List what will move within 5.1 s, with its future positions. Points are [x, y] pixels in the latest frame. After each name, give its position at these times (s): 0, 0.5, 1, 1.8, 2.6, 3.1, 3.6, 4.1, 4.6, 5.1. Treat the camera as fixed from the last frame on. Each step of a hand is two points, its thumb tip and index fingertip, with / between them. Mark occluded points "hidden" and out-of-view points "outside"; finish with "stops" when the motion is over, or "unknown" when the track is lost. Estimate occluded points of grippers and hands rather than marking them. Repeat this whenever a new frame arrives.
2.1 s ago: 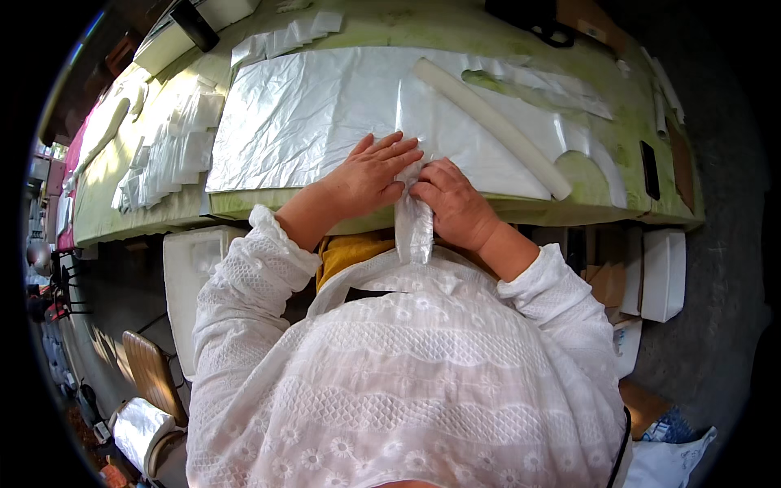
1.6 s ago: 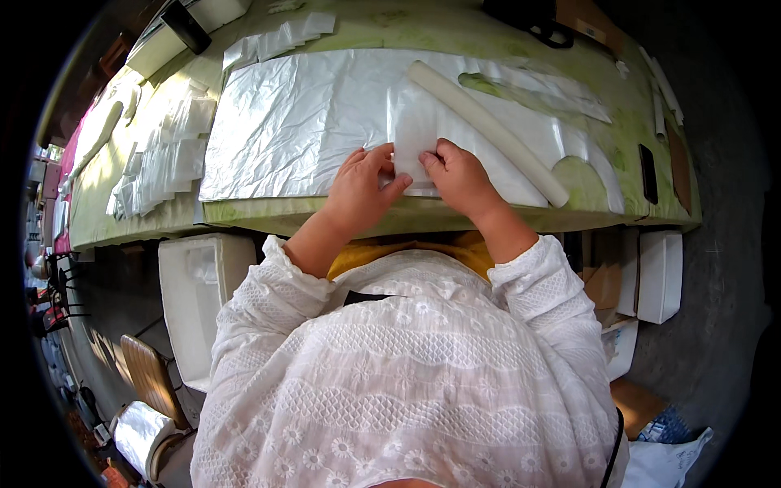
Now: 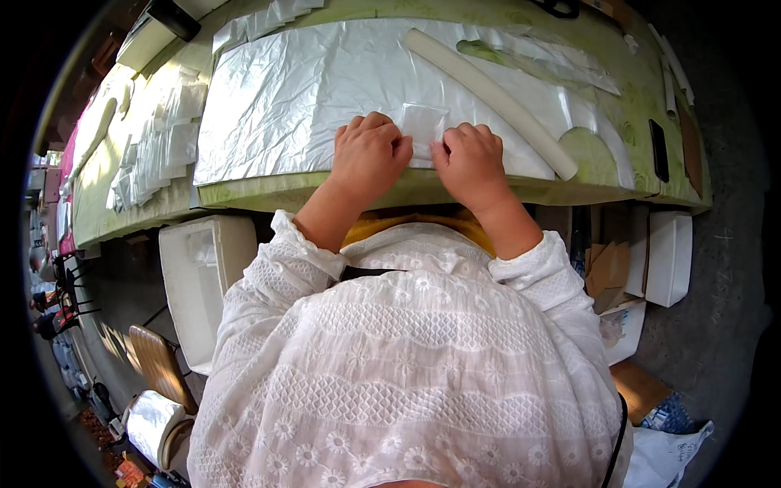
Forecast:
white foam tube: [495, 96] [495, 96] [495, 96] [495, 96] [457, 105] [449, 107] stops
thin translucent plastic bag: [422, 132] [419, 136] [396, 205] [202, 95] hidden hidden hidden hidden hidden hidden
thin translucent plastic bag: [372, 89] [372, 89] [372, 89] [372, 89] [372, 89] [372, 89] [444, 96] [471, 112] [438, 96] [457, 111]
left hand: [401, 143]/[395, 140] [424, 155]/[424, 113] [396, 186]/[411, 185] [193, 100]/[199, 83] [262, 82]/[268, 66] [512, 163]/[519, 142] [508, 139]/[504, 136] [517, 140]/[510, 139] [460, 60]/[449, 49] [505, 108]/[502, 91]
right hand: [435, 146]/[447, 150] [436, 143]/[437, 108] [406, 197]/[403, 169] [424, 183]/[425, 174] [450, 179]/[474, 137] [482, 193]/[479, 179] [523, 201]/[524, 192] [554, 124]/[547, 116] [516, 135]/[505, 120] [559, 134]/[544, 129]

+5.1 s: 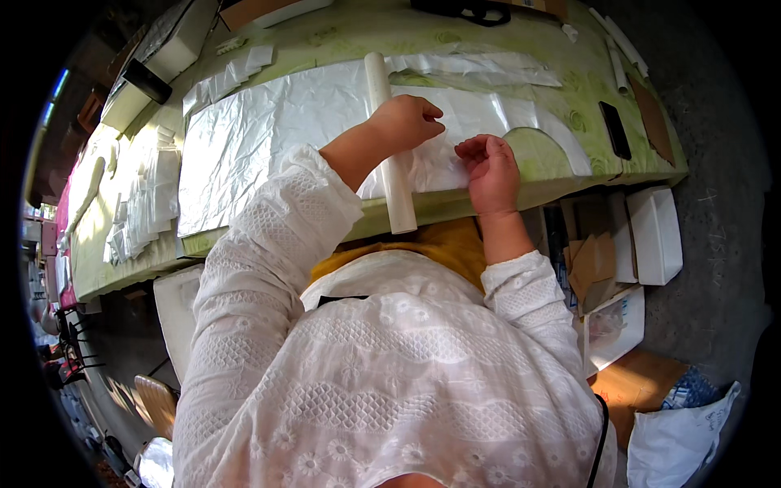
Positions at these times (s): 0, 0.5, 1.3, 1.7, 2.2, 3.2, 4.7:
white foam tube: [389, 143] [389, 143] [389, 143] [389, 143] [370, 138] [344, 145] [324, 148]
thin translucent plastic bag: [409, 140] [411, 144] [328, 144] [346, 137] [360, 128] [365, 131] [347, 132]
left hand: [440, 128]/[437, 112] [448, 139]/[442, 118] [240, 140]/[244, 128] [311, 98]/[305, 85] [360, 157]/[362, 119] [358, 172]/[354, 136] [313, 152]/[309, 123]
right hand: [497, 140]/[483, 139] [518, 145]/[504, 141] [520, 144]/[507, 140] [514, 143]/[507, 138] [373, 229]/[364, 210] [404, 83]/[428, 55] [332, 196]/[322, 164]

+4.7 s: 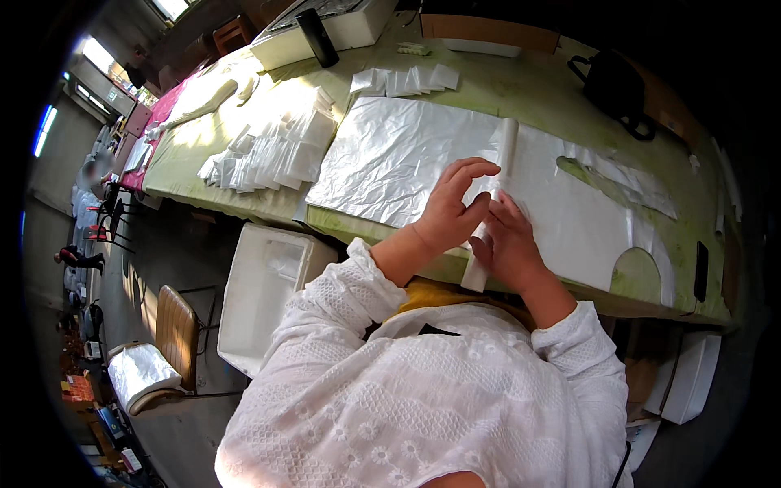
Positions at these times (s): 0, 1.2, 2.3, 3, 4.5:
white foam tube: [495, 201] [354, 159] [494, 213] [521, 255] [572, 196]
thin translucent plastic bag: [488, 183] [354, 157] [494, 184] [488, 163] [477, 227]
left hand: [482, 199]/[493, 173] [393, 175]/[371, 139] [508, 202]/[488, 165] [476, 130]/[474, 121] [460, 268]/[462, 260]
right hand: [474, 242]/[478, 210] [504, 297]/[501, 291] [482, 277]/[516, 236] [531, 341]/[532, 303] [576, 254]/[591, 225]

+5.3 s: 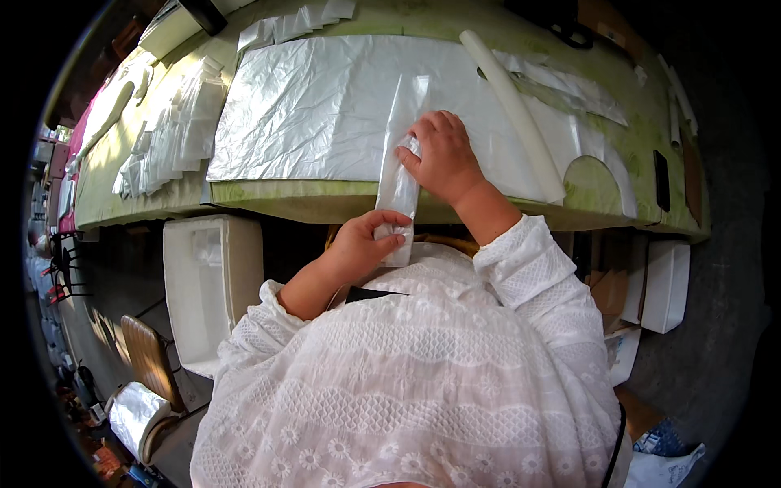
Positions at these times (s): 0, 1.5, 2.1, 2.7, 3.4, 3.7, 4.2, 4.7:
thin translucent plastic bag: [400, 171] [414, 135] [406, 134] [422, 171] [423, 149] [423, 150] [412, 158] [393, 212]
left hand: [403, 243]/[408, 230] [400, 169]/[392, 164] [424, 175]/[418, 120] [397, 201]/[432, 168] [407, 149]/[397, 147] [428, 175]/[432, 131] [400, 220]/[390, 196] [381, 210]/[376, 185]
right hand: [403, 150]/[415, 134] [423, 146]/[428, 153] [420, 136]/[428, 137] [451, 201]/[446, 183] [442, 154]/[450, 160] [443, 152]/[446, 139] [428, 166]/[428, 138] [411, 200]/[407, 176]

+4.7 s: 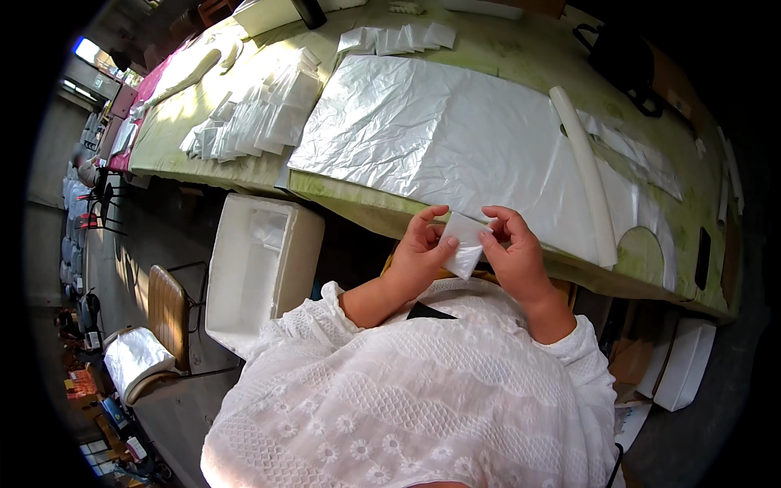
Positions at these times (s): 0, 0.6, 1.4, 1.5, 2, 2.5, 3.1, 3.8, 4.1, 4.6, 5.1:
white foam tube: [588, 171] [588, 171] [555, 191] [553, 187] [549, 193] [549, 193] [549, 193] [529, 182] [502, 172] [492, 172] [486, 168]
thin translucent plastic bag: [464, 243] [308, 91] hidden hidden hidden hidden hidden hidden hidden hidden hidden
thin translucent plastic bag: [464, 137] [464, 137] [464, 137] [464, 137] [513, 167] [542, 191] [479, 144] [500, 142] [499, 149] [497, 150] [481, 143]
left hand: [452, 238]/[452, 214] [303, 90]/[307, 81] [509, 200]/[534, 183] [551, 228]/[575, 214] [589, 240]/[588, 231] [597, 216]/[593, 212] [479, 112]/[467, 92] [499, 177]/[519, 148] [508, 175]/[521, 159] [489, 173]/[488, 156] [521, 171]/[523, 172]
right hand: [482, 235]/[484, 213] [498, 239]/[497, 229] [527, 269]/[557, 238] [527, 267]/[555, 235] [557, 283]/[566, 268] [602, 250]/[613, 233] [582, 216]/[595, 200] [512, 241]/[517, 221] [530, 202]/[539, 180] [520, 138]/[542, 111] [457, 189]/[455, 178]

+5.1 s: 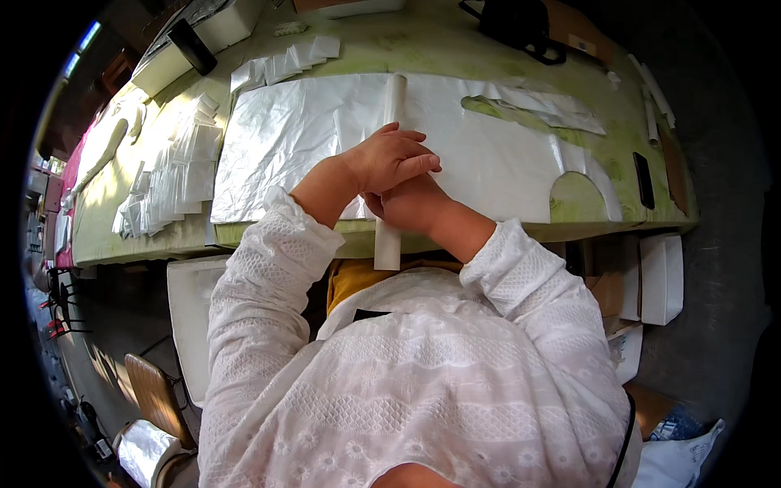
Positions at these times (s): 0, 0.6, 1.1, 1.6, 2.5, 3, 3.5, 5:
white foam tube: [392, 168] [288, 160] [240, 151] [356, 175] [427, 189] [499, 194] [472, 147] [478, 149]
thin translucent plastic bag: [388, 140] [295, 134] [244, 137] [354, 148] [387, 116] [383, 148] [403, 187] [399, 170]
left hand: [427, 160]/[431, 159] [299, 171]/[297, 138] [268, 148]/[234, 125] [350, 133]/[358, 139] [391, 106]/[379, 88] [386, 123]/[388, 117] [395, 252]/[397, 245] [424, 217]/[415, 166]
right hand: [371, 197]/[366, 187] [426, 260]/[421, 255] [437, 260]/[432, 256] [400, 256]/[401, 204] [468, 291]/[464, 238] [528, 287]/[531, 245] [510, 198]/[513, 163] [419, 175]/[427, 176]

